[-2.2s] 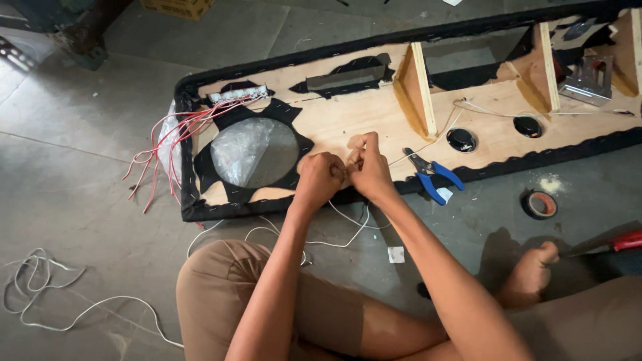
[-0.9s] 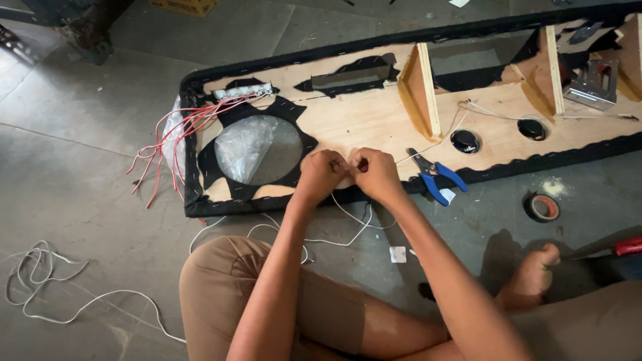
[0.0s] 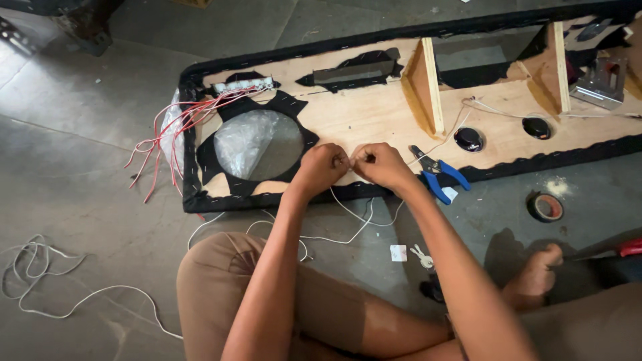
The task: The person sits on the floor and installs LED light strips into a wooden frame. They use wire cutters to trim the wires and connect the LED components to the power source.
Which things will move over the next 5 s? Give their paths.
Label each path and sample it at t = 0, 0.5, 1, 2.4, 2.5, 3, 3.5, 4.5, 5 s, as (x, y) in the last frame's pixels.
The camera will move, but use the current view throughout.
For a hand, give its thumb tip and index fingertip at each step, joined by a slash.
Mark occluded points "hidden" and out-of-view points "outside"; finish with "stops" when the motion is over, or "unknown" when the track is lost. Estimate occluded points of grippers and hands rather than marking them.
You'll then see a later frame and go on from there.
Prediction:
left hand: (347, 165)/(343, 160) (341, 162)/(342, 162) (348, 162)/(340, 160) (352, 167)/(349, 163) (353, 168)/(348, 163) (357, 164)/(350, 161) (357, 167)/(348, 161) (349, 164)/(341, 141) (350, 165)/(340, 141)
right hand: (356, 163)/(354, 167) (358, 168)/(357, 158) (362, 159)/(358, 168) (366, 167)/(362, 158) (369, 169)/(361, 158) (367, 168)/(361, 154) (366, 170)/(362, 149) (364, 164)/(363, 144) (362, 166)/(365, 145)

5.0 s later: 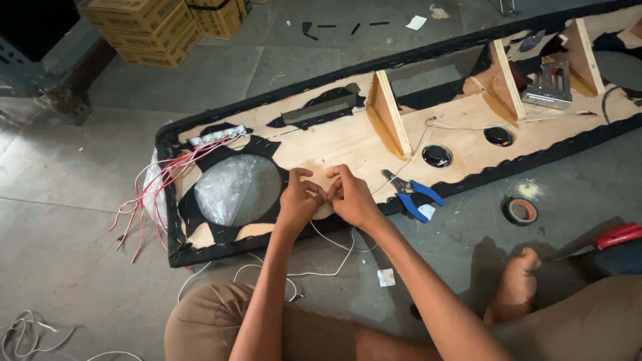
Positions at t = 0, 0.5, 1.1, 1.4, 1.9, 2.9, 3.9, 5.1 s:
left hand: (321, 196)/(309, 175) (317, 197)/(308, 178) (316, 200)/(307, 177) (312, 196)/(304, 179) (315, 197)/(303, 180) (318, 198)/(318, 189) (326, 199)/(322, 198) (313, 197)/(311, 195)
right hand: (332, 196)/(331, 176) (334, 196)/(330, 173) (336, 200)/(326, 168) (335, 199)/(320, 167) (327, 192)/(329, 169) (335, 195)/(334, 174) (339, 198)/(332, 177) (330, 197)/(326, 170)

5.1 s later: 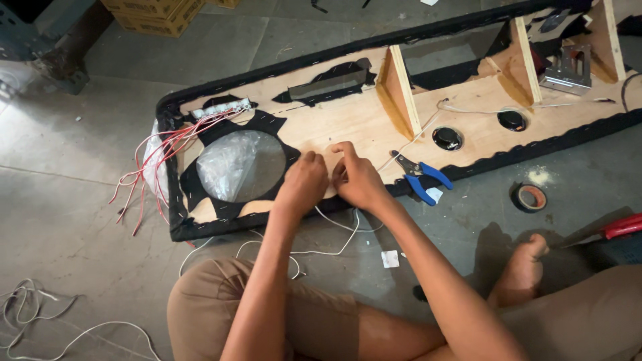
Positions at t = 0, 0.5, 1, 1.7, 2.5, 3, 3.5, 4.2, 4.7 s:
left hand: (319, 176)/(317, 173) (319, 171)/(324, 163) (325, 173)/(317, 157) (325, 173)/(316, 154) (323, 171)/(309, 154) (320, 171)/(307, 156) (323, 169)/(308, 158) (313, 169)/(313, 160) (318, 173)/(324, 169)
right hand: (337, 176)/(335, 147) (344, 177)/(339, 157) (337, 173)/(333, 169) (333, 174)/(334, 170) (341, 168)/(343, 152) (337, 174)/(343, 147) (335, 172)/(322, 142) (331, 175)/(316, 156) (340, 175)/(331, 141)

